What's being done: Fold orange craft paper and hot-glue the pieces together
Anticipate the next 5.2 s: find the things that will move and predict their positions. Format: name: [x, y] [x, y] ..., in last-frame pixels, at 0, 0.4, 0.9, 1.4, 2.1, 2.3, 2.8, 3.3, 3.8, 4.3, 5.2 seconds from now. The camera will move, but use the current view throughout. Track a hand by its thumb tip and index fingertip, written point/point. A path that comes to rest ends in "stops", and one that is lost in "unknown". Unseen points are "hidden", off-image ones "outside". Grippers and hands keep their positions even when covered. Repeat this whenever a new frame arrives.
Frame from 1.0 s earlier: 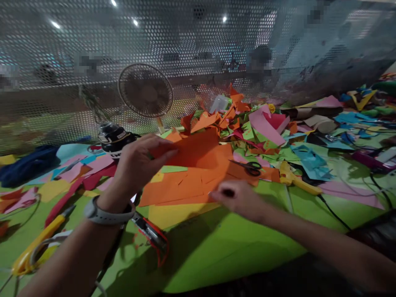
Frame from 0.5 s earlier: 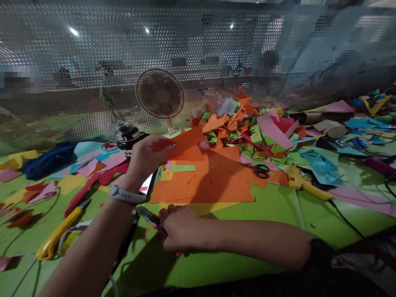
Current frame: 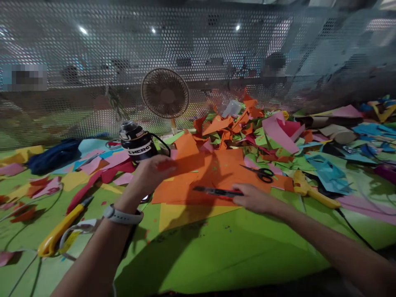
orange and black utility knife: [223, 193] [228, 179] [226, 173] [224, 175] [221, 183] [220, 185] [218, 186] [215, 190] [211, 190] [208, 191] [201, 192]
folded orange paper: [184, 157] [183, 177] [190, 181] stops
left hand: [177, 166]/[176, 165] [174, 180]/[174, 174] [191, 203]/[189, 181] unknown
right hand: [232, 199]/[231, 199] [232, 183]/[239, 187] [227, 180]/[232, 178] [224, 180]/[229, 180] [226, 188]/[220, 179] [225, 188]/[220, 181] [223, 190]/[217, 183] [220, 192]/[214, 185] [217, 194]/[212, 186] [216, 194]/[209, 184] [208, 195]/[203, 190]

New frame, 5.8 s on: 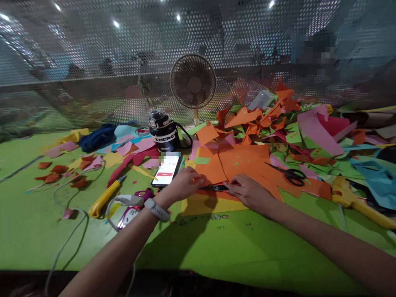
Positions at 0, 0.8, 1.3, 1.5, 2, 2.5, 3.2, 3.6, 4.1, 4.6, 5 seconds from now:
orange and black utility knife: [220, 188] [222, 188] [212, 189] [212, 190] [210, 192] [202, 208] [235, 215] stops
folded orange paper: [209, 172] [208, 174] [207, 175] [208, 175] [208, 175] [209, 175] [213, 179] [211, 175] [208, 176] [233, 183] [235, 190]
orange paper strip: hidden hidden hidden hidden hidden hidden [236, 165] [268, 169] [278, 160] [288, 158] [288, 158]
left hand: [204, 181]/[204, 183] [197, 180]/[199, 181] [196, 181]/[199, 182] [196, 181]/[199, 181] [196, 181]/[199, 181] [197, 180]/[199, 180] [211, 180]/[209, 181] [214, 172]/[204, 165] [206, 176]/[201, 174] [217, 181]/[219, 186] [228, 194]/[228, 198]
right hand: [229, 191]/[223, 186] [230, 192]/[223, 184] [220, 193]/[215, 186] [220, 195]/[215, 187] [218, 196]/[213, 191] [213, 211]/[209, 206] [234, 190]/[236, 163] [278, 166]/[278, 165] [279, 158]/[280, 145] [257, 185]/[243, 175] [244, 194]/[236, 190]

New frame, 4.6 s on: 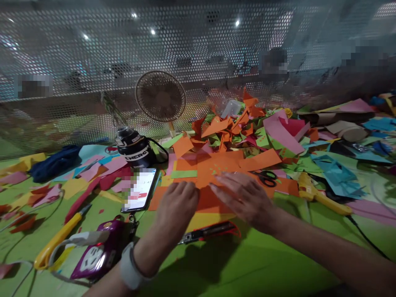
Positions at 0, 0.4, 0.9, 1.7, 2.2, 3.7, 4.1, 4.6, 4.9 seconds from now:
folded orange paper: [205, 196] [211, 202] [208, 199] [205, 196] [202, 196] [204, 194] [206, 195] [209, 198] [213, 197]
left hand: [191, 196]/[194, 200] [203, 208]/[205, 211] [200, 209]/[201, 210] [196, 205]/[200, 209] [191, 202]/[189, 209] [218, 252]/[208, 201] [217, 252]/[209, 201] [215, 250]/[209, 202] [216, 248]/[209, 203]
right hand: [228, 196]/[213, 187] [219, 206]/[212, 202] [218, 201]/[216, 203] [213, 206]/[214, 207] [216, 202]/[218, 204] [217, 200]/[218, 203] [218, 202]/[220, 203] [229, 198]/[232, 200] [237, 194]/[239, 195]

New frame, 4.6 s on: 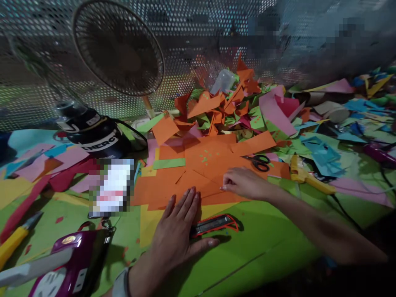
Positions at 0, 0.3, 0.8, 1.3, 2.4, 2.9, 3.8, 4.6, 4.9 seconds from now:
folded orange paper: [201, 190] [206, 187] [202, 185] [193, 188] [195, 191] [179, 193] [194, 192] stops
left hand: [211, 243]/[201, 194] [212, 242]/[202, 195] [212, 242]/[203, 197] [214, 242]/[202, 195] [187, 245]/[173, 200] [187, 245]/[174, 199] [184, 243]/[174, 200] [195, 201]/[188, 211] [200, 203]/[189, 212]
right hand: [222, 187]/[226, 189] [232, 182]/[233, 183] [289, 155]/[284, 152] [196, 235]/[197, 191] [225, 222]/[219, 188] [185, 203]/[202, 204] [219, 187]/[237, 190] [195, 203]/[210, 199] [196, 201]/[212, 199]

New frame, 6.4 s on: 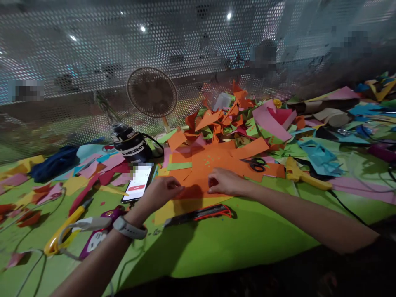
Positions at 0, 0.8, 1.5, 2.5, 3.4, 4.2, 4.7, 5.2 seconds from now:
folded orange paper: [194, 187] [199, 185] [200, 185] [202, 183] [204, 178] [202, 183] [203, 183] [200, 184]
left hand: [186, 188]/[180, 192] [189, 190]/[194, 193] [190, 189]/[190, 194] [214, 219]/[206, 187] [211, 222]/[206, 184] [203, 227]/[193, 186] [199, 227]/[190, 188] [201, 226]/[191, 190]
right hand: [210, 192]/[211, 189] [209, 192]/[208, 186] [209, 186]/[212, 187] [210, 185]/[214, 186] [206, 208]/[202, 185] [215, 208]/[211, 182] [230, 181]/[229, 173] [244, 120]/[243, 128]

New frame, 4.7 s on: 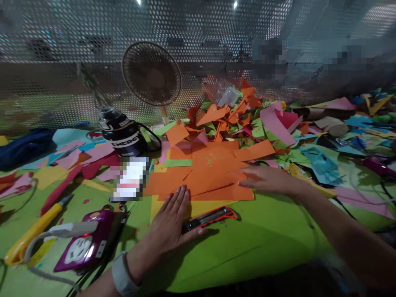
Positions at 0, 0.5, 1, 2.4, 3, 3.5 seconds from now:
folded orange paper: [205, 185] [201, 185] [196, 188] [205, 187] [196, 192] [196, 190]
left hand: [199, 232]/[192, 190] [202, 232]/[192, 191] [203, 232]/[192, 191] [202, 195]/[197, 204] [188, 200]/[169, 217] [193, 190]/[178, 202]
right hand: [237, 186]/[233, 175] [279, 124]/[273, 133] [197, 195]/[211, 197] [204, 195]/[220, 194] [205, 195]/[221, 193] [208, 192]/[212, 187]

